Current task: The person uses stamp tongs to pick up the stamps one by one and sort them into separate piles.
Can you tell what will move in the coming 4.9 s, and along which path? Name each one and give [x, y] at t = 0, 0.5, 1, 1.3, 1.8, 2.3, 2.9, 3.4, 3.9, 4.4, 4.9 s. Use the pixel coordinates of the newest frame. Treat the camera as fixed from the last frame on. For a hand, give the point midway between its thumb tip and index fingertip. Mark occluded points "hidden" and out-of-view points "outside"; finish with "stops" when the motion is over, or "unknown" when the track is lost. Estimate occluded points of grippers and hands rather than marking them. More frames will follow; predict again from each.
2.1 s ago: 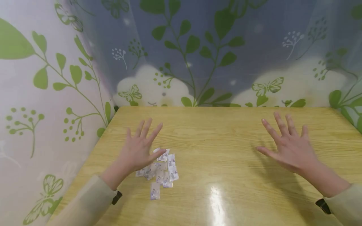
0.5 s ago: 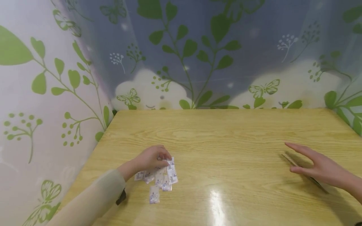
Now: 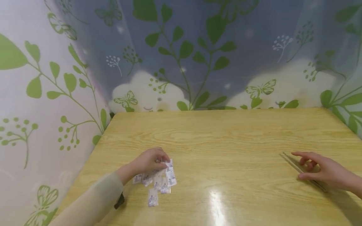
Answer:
metal stamp tongs: [302, 171] [296, 166] [295, 163] [284, 155] [263, 143] [241, 141] [209, 149] [188, 153] [184, 155] [183, 156] [186, 153]
right hand: [289, 161] [288, 163] [287, 160] [277, 153] [257, 142] [236, 140] [205, 147] [186, 151] [183, 154] [182, 155] [185, 152]

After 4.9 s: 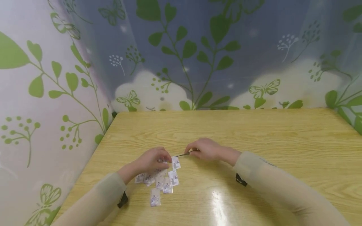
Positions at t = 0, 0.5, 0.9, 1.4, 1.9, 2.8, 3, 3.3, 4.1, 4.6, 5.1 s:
metal stamp tongs: [188, 153] [204, 136] [219, 130] [222, 127] [224, 122] [226, 129] [221, 141] [212, 154] [197, 163] [193, 166] [189, 169]
small white packet with blue print: [176, 163] [189, 144] [204, 135] [209, 132] [210, 127] stops
left hand: [171, 162] [170, 164] [173, 170] stops
right hand: [188, 152] [202, 136] [216, 129] [219, 127] [220, 122] [222, 129] [217, 140] [209, 153] [195, 162] [192, 165] [189, 168]

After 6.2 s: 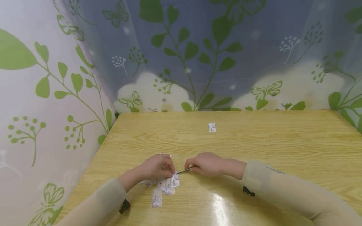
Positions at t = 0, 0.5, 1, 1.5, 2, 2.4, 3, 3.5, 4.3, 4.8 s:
metal stamp tongs: [189, 169] [194, 162] [214, 147] [226, 134] [224, 130] [224, 130] [225, 129] stops
small white packet with blue print: [175, 180] [180, 170] [199, 154] [211, 139] [210, 135] stops
left hand: [174, 172] [171, 171] [169, 177] stops
right hand: [188, 168] [194, 160] [213, 146] [224, 134] [221, 130] stops

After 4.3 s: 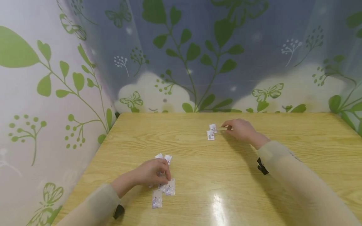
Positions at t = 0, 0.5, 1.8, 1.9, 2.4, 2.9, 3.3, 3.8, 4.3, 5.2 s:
metal stamp tongs: [227, 130] [229, 131] [204, 165] [201, 168] [191, 177] [188, 174] [186, 179] [186, 177] [199, 171] [236, 149]
small translucent packet with blue print: [170, 187] [170, 187] [170, 187] [170, 187] [170, 187] [170, 187] [170, 187] [170, 187] [183, 181] [218, 156]
left hand: [169, 178] [169, 178] [170, 178] [170, 178] [169, 178] [169, 178] [170, 178] [170, 178] [171, 175] [166, 160]
right hand: [221, 129] [223, 131] [202, 164] [199, 167] [191, 175] [189, 172] [186, 177] [188, 176] [200, 170] [233, 149]

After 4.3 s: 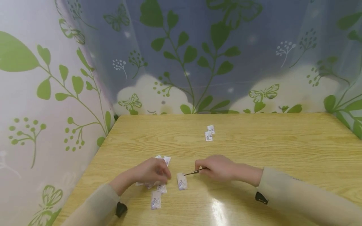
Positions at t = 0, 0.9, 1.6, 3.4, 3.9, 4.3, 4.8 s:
metal stamp tongs: [197, 171] [233, 150] [226, 152] [194, 153] [184, 155] stops
small translucent packet with blue print: [182, 181] [216, 156] [210, 157] stops
left hand: [169, 176] [165, 161] stops
right hand: [198, 170] [230, 150] [224, 151] [193, 152] [185, 154] stops

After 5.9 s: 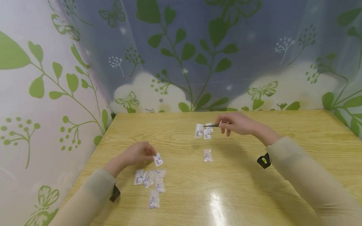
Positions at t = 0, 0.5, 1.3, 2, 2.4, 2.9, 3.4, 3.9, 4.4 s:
metal stamp tongs: [217, 126] [231, 131] [228, 127] [229, 126] [231, 126] [215, 131] [192, 141] [175, 149] [170, 149]
small white packet with blue print: [199, 131] [216, 139] [215, 135] stops
right hand: [216, 126] [229, 131] [226, 127] [227, 127] [228, 126] [213, 131] [192, 140] [176, 146] [170, 148]

